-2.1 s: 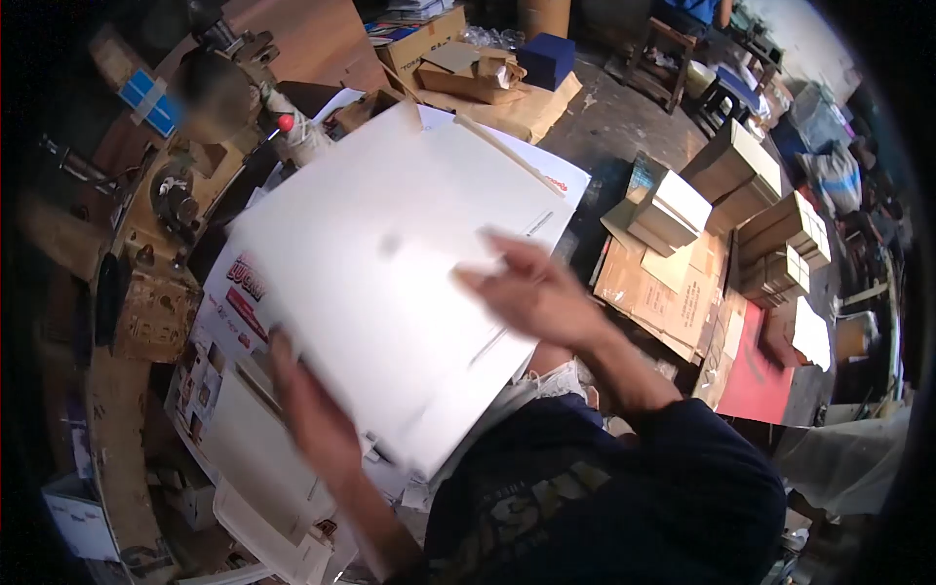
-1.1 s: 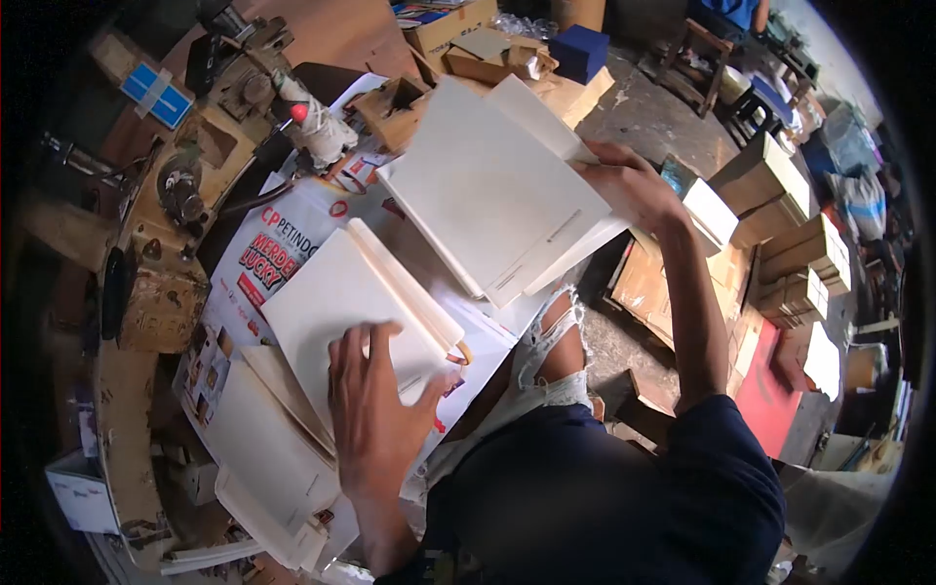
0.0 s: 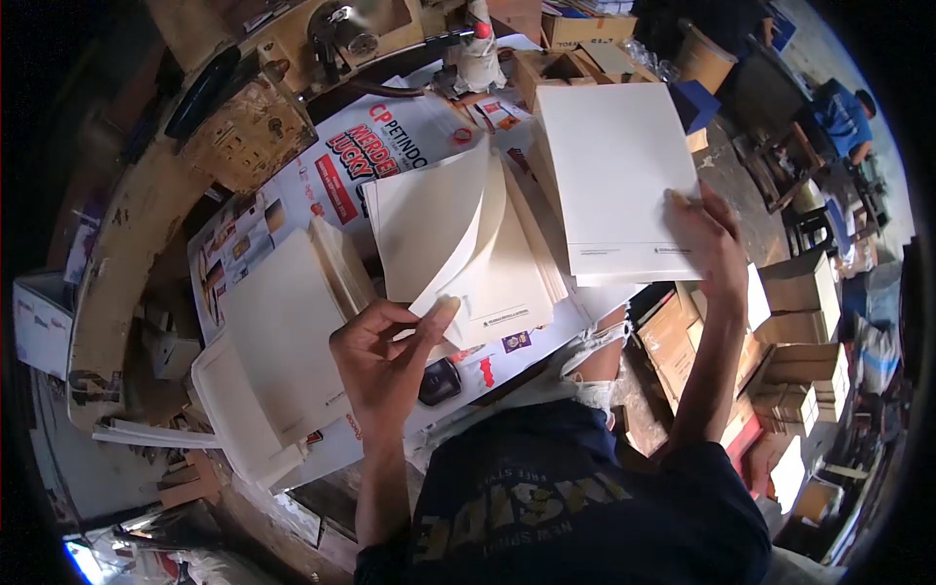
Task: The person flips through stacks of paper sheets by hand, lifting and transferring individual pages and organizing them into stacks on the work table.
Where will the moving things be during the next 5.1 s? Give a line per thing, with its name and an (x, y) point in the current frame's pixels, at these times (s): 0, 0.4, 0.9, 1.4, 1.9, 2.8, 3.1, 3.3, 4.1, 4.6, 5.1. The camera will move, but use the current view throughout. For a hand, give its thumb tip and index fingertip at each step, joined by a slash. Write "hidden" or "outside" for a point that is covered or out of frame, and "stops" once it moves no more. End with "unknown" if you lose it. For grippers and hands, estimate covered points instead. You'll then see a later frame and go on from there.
bundle of white paper sheets: (617, 178) (518, 228) (475, 245) (275, 345) (233, 413) stops
bundle of white paper sheets: hidden (624, 176) (624, 176) (624, 176) (604, 183) (613, 212) (482, 238) (468, 250) (260, 360) (636, 192) (758, 191)
cream paper sheet: (436, 234) (417, 257) hidden hidden hidden hidden hidden hidden hidden hidden hidden
cream paper sheet: hidden hidden hidden (456, 247) (456, 247) (410, 258) hidden hidden hidden hidden hidden
cream paper sheet: (285, 336) (285, 336) (307, 332) hidden hidden hidden hidden hidden hidden hidden hidden
cream paper sheet: hidden hidden hidden hidden (316, 312) (316, 312) (316, 312) (273, 328) hidden hidden hidden
left hand: (439, 317)/(425, 320) (419, 339)/(385, 299) (291, 394)/(288, 396) (244, 405)/(241, 400) (223, 417)/(214, 411) (399, 319)/(387, 301) (377, 413)/(325, 339) (315, 403)/(294, 378) (242, 420)/(201, 381) (576, 200)/(570, 176) (680, 256)/(657, 222)
right hand: (684, 204)/(679, 181) (571, 241)/(585, 204) (529, 257)/(532, 217) (307, 376)/(298, 324) (628, 195)/(649, 164) (683, 217)/(686, 191) (567, 214)/(569, 199) (510, 252)/(516, 212) (330, 344)/(309, 302) (716, 245)/(711, 220) (799, 227)/(796, 210)

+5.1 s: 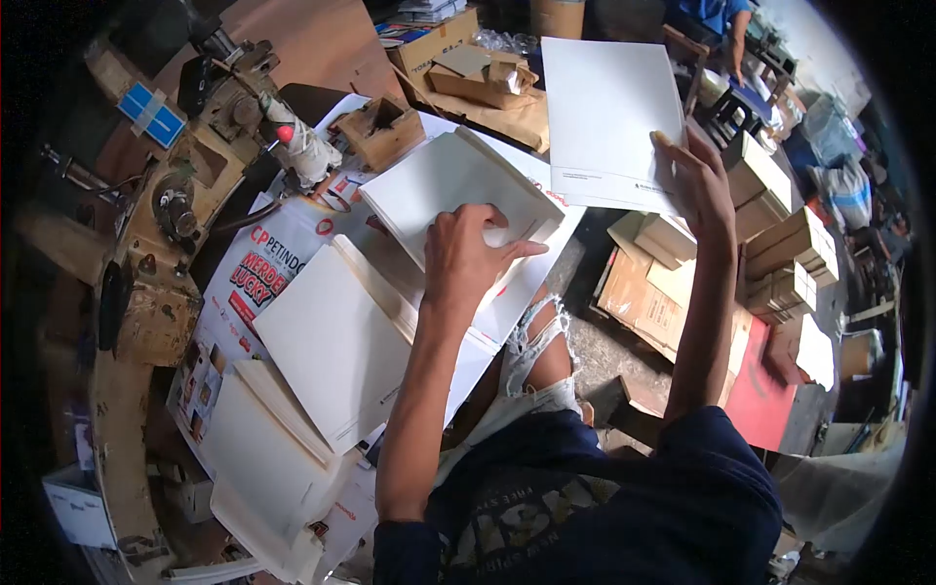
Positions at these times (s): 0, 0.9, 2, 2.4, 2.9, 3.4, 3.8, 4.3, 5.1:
bundle of white paper sheets: (614, 124) (496, 191) (425, 239) (386, 324) (337, 343) (254, 484) (250, 528) stops
bundle of white paper sheets: hidden hidden hidden (431, 223) (431, 223) (431, 223) (445, 208) (462, 205) (349, 330)
cream paper sheet: (333, 344) (333, 344) (313, 363) (325, 366) hidden hidden hidden hidden hidden
cream paper sheet: (263, 456) (263, 456) (263, 456) (263, 456) (230, 479) hidden hidden hidden hidden
left hand: (536, 251)/(500, 229) (502, 277)/(464, 249) (326, 426)/(314, 426) (329, 499)/(269, 461) (230, 557)/(233, 542) (241, 545)/(224, 541) (259, 546)/(241, 546) (391, 391)/(379, 374) (325, 459)/(266, 422)
right hand: (664, 139)/(658, 121) (544, 184)/(541, 161) (456, 234)/(463, 185) (411, 283)/(423, 258) (355, 344)/(337, 306) (268, 498)/(242, 461) (491, 206)/(507, 170) (522, 193)/(522, 179) (405, 314)/(403, 278)

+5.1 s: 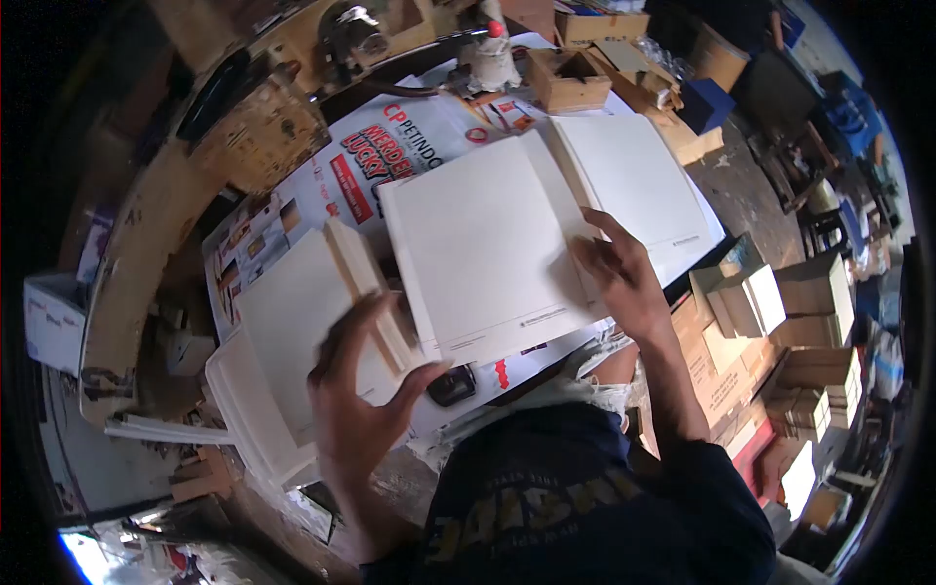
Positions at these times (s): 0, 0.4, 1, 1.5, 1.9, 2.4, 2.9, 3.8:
bundle of white paper sheets: (497, 241) (487, 245) (313, 326) (306, 334) (732, 199) (779, 201) (772, 189) (649, 192)
cream paper sheet: (300, 322) (299, 339) (273, 365) hidden hidden hidden hidden hidden
cream paper sheet: hidden hidden (472, 245) (472, 245) (472, 245) (472, 245) (472, 245) (473, 217)
left hand: (439, 367)/(387, 296) (321, 405)/(305, 383) (238, 393)/(239, 381) (282, 399)/(250, 357) (674, 218)/(659, 204) (699, 259)/(679, 225) (689, 237)/(677, 227) (522, 309)/(504, 307)
right hand: (583, 253)/(585, 219) (548, 256)/(550, 215) (364, 342)/(353, 276) (456, 288)/(404, 273) (778, 260)/(784, 233) (815, 248)/(813, 232) (811, 232)/(808, 217) (702, 207)/(710, 186)

